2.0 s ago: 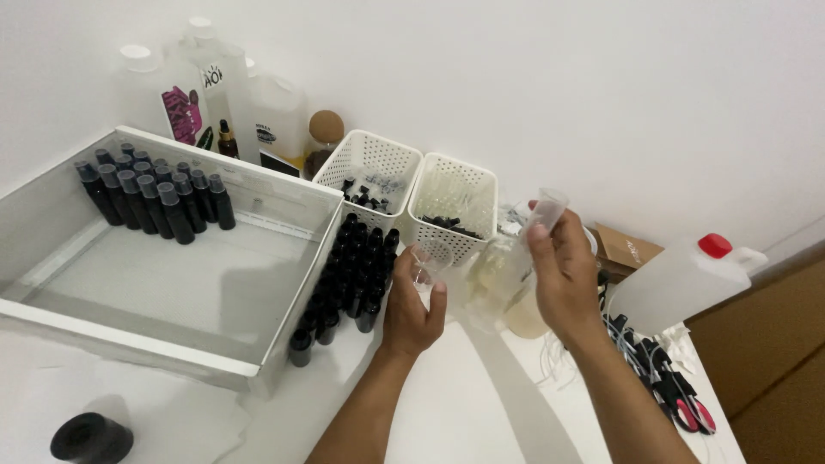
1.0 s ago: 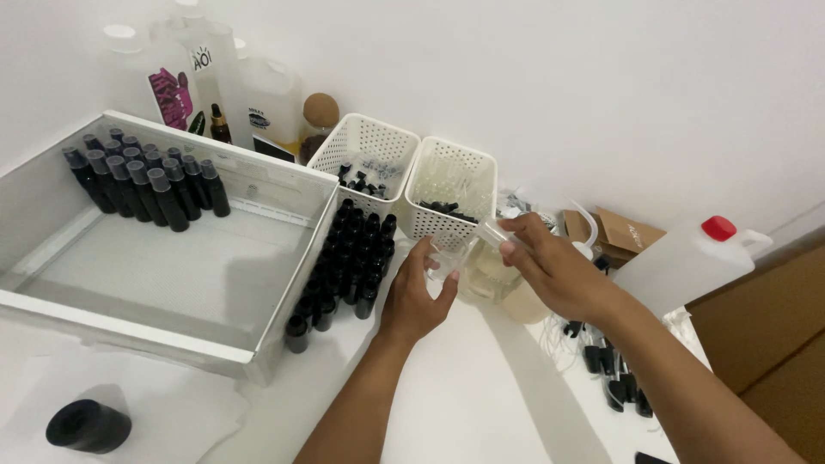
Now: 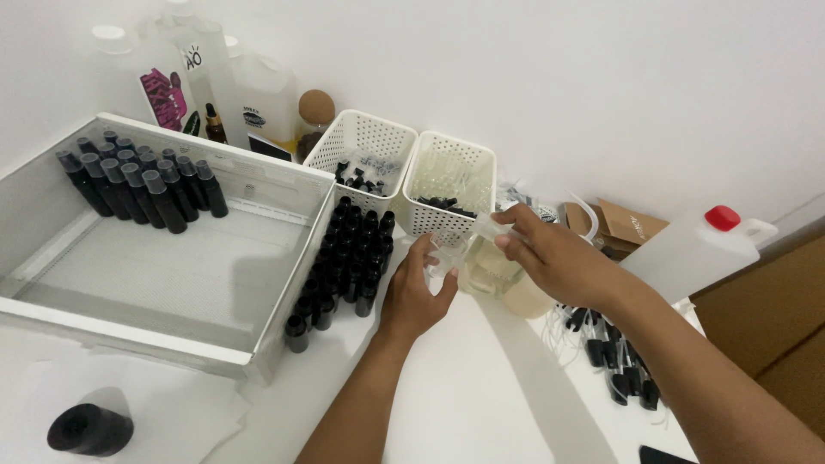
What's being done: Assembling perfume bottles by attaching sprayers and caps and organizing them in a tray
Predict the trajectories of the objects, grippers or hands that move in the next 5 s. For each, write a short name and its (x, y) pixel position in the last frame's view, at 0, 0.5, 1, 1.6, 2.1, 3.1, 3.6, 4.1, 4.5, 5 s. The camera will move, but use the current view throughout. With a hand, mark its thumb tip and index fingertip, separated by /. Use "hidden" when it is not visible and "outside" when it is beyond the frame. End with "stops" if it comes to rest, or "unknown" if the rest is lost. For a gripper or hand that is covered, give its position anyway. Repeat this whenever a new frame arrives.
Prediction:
clear graduated cylinder: (518, 238) (518, 236) (521, 236) (518, 234) (518, 232) (512, 231) (498, 234) (485, 244) (480, 242) (475, 222)
right hand: (503, 240)/(495, 226) (503, 239)/(498, 225) (507, 235)/(502, 221) (506, 235)/(501, 223) (511, 233)/(506, 221) (505, 235)/(500, 223) (494, 243)/(490, 234) (487, 257)/(484, 246) (484, 257)/(479, 239) (470, 219)/(489, 197)

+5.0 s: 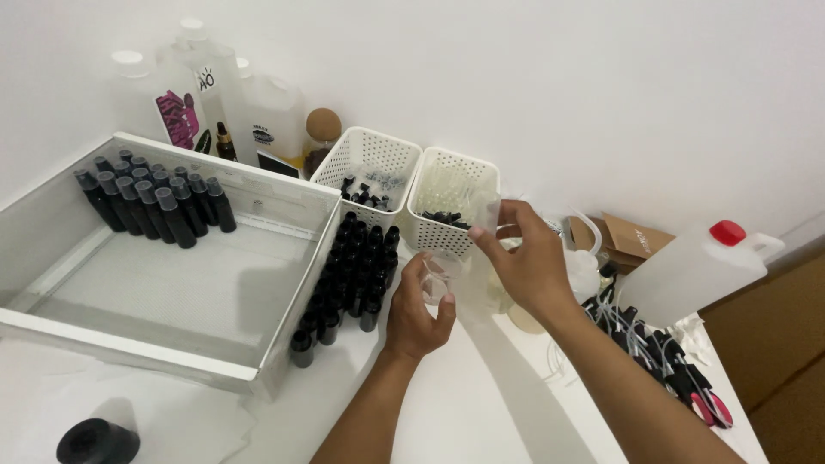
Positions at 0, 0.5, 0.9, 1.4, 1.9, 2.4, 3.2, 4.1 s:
small clear beaker: (438, 277) (439, 276) (480, 287) (543, 306) (521, 326) (524, 328) (575, 283) (515, 208)
small black perfume bottle: (302, 349) (302, 349) (302, 349) (302, 349) (300, 335) (383, 365) (469, 231) (466, 232)
left hand: (449, 296)/(426, 252) (448, 297)/(426, 252) (486, 313)/(466, 263) (419, 334)/(408, 302) (284, 363)/(287, 344) (389, 371)/(378, 353) (476, 213)/(480, 207) (474, 229)/(479, 214)
right hand: (473, 235)/(493, 213) (471, 233)/(512, 194) (464, 301)/(494, 257) (528, 319)/(549, 282) (511, 342)/(526, 299) (512, 348)/(524, 307) (562, 303)/(568, 248) (507, 227)/(513, 172)

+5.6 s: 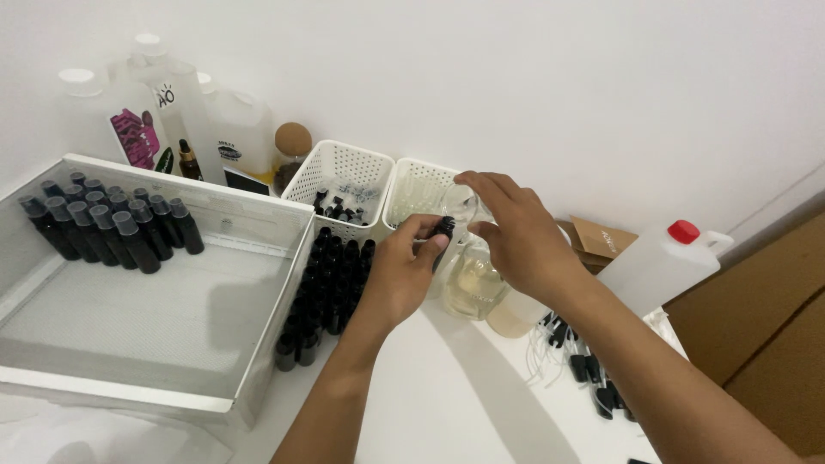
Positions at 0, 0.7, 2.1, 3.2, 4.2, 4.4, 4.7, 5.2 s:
small clear beaker: (463, 208) (458, 207) (451, 204) (439, 204) (522, 391) (524, 401) stops
small black perfume bottle: (437, 242) (435, 242) (431, 240) (420, 235) (420, 233) (412, 229) (406, 226) (407, 224)
left hand: (441, 234)/(445, 222) (437, 236)/(441, 221) (433, 234)/(439, 221) (427, 232)/(432, 218) (421, 219)/(416, 209) (412, 218)/(405, 205) (406, 219)/(400, 204) (409, 225)/(402, 202)
right hand: (479, 227)/(463, 179) (476, 228)/(460, 180) (472, 222)/(449, 180) (483, 220)/(427, 187) (504, 414)/(527, 383) (505, 439)/(531, 381) (579, 375)/(583, 350) (574, 352)/(580, 349)

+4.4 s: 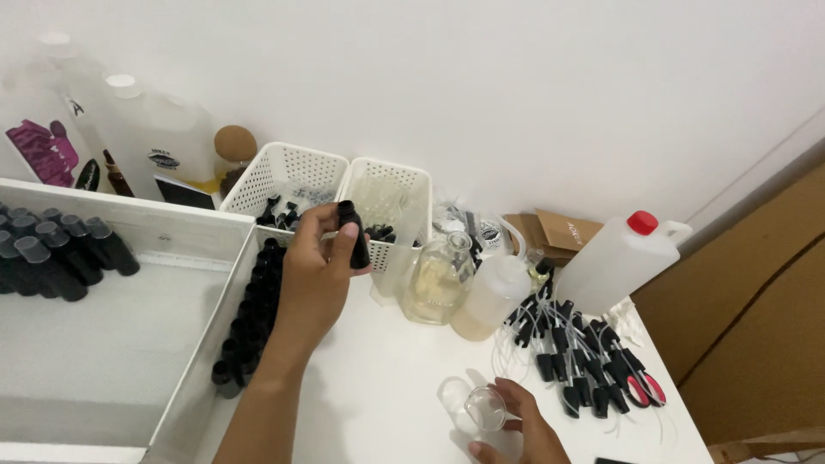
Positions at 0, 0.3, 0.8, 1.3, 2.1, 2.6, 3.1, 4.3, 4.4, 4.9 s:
black sprayer with dip tube: hidden (551, 368) (551, 353) (528, 283) (429, 219) (412, 209) (402, 210) (379, 203) (376, 205) (369, 196)
left hand: (351, 227)/(346, 212) (345, 228)/(341, 210) (348, 234)/(343, 209) (367, 241)/(365, 211) (374, 240)/(384, 213) (371, 243)/(381, 215) (381, 245)/(376, 219) (363, 227)/(372, 214) (363, 225)/(367, 212) (355, 227)/(373, 214)
right hand: (471, 447)/(499, 383) (546, 375)/(549, 347) (541, 350)/(548, 346) (517, 276)/(531, 252) (420, 230)/(413, 205) (403, 225)/(396, 202) (369, 209)/(395, 220) (357, 207)/(377, 204) (365, 212)/(370, 206) (360, 207)/(373, 209)

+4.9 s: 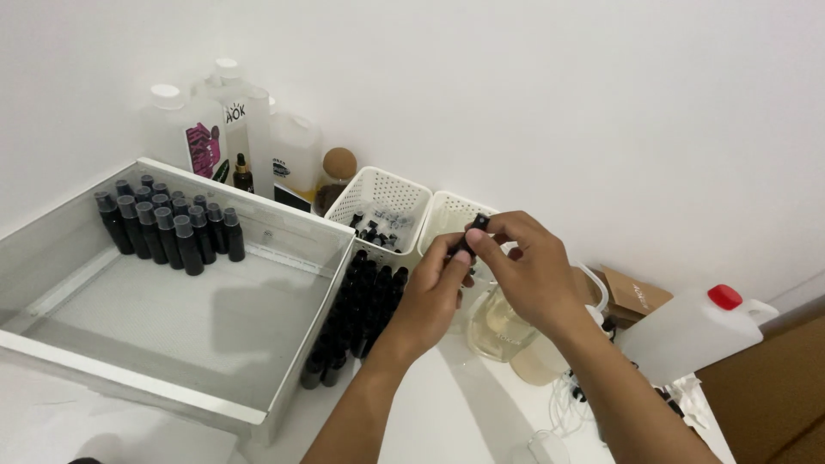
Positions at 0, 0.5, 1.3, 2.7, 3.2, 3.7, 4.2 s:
small black perfume bottle: (462, 250) (463, 253) (461, 251) (574, 245) (567, 245) (536, 249) (506, 258)
black sprayer with dip tube: (478, 226) (481, 224) (476, 226) (573, 195) (563, 196) (530, 202) (494, 214)
small clear cap: hidden hidden hidden hidden hidden (468, 156) (496, 202)
left hand: (463, 251)/(477, 242) (472, 258)/(483, 253) (465, 260)/(468, 241) (378, 212)/(385, 209) (367, 208)/(369, 206) (469, 159)/(461, 152) (491, 195)/(486, 182)
right hand: (472, 234)/(478, 238) (472, 237)/(463, 235) (457, 229)/(448, 229) (587, 269)/(567, 248) (580, 273)/(558, 251) (545, 277)/(526, 256) (516, 288)/(498, 267)

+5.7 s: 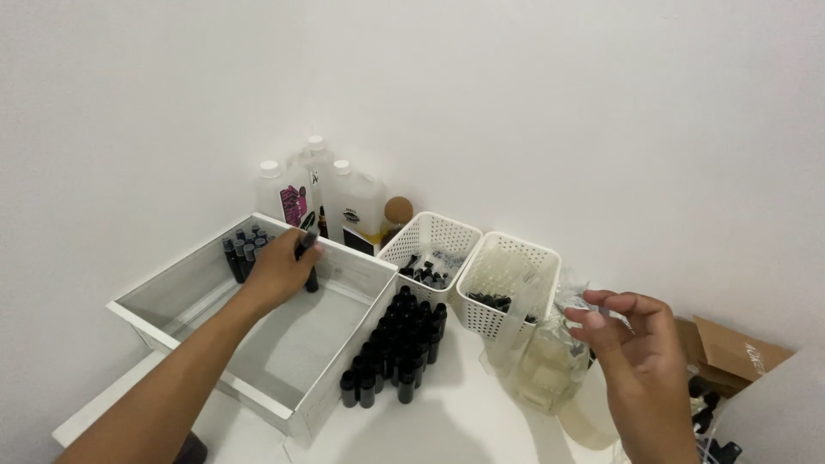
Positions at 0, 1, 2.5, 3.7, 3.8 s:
small black perfume bottle: (299, 253) (298, 284) stops
black sprayer with dip tube: (308, 238) hidden (294, 263) stops
small clear cap: (311, 233) hidden (294, 260) stops
glass bottle of pale yellow perfume: (549, 365) (549, 365) (545, 363) (533, 407) (542, 406)
left hand: (319, 245)/(314, 254) (285, 264)/(289, 256) (491, 398)/(483, 377) (486, 397)/(481, 379) (484, 398)/(483, 373)
right hand: (597, 316)/(607, 305) (603, 321)/(609, 310) (526, 373)/(581, 327) (509, 415)/(587, 374) (529, 396)/(621, 366)

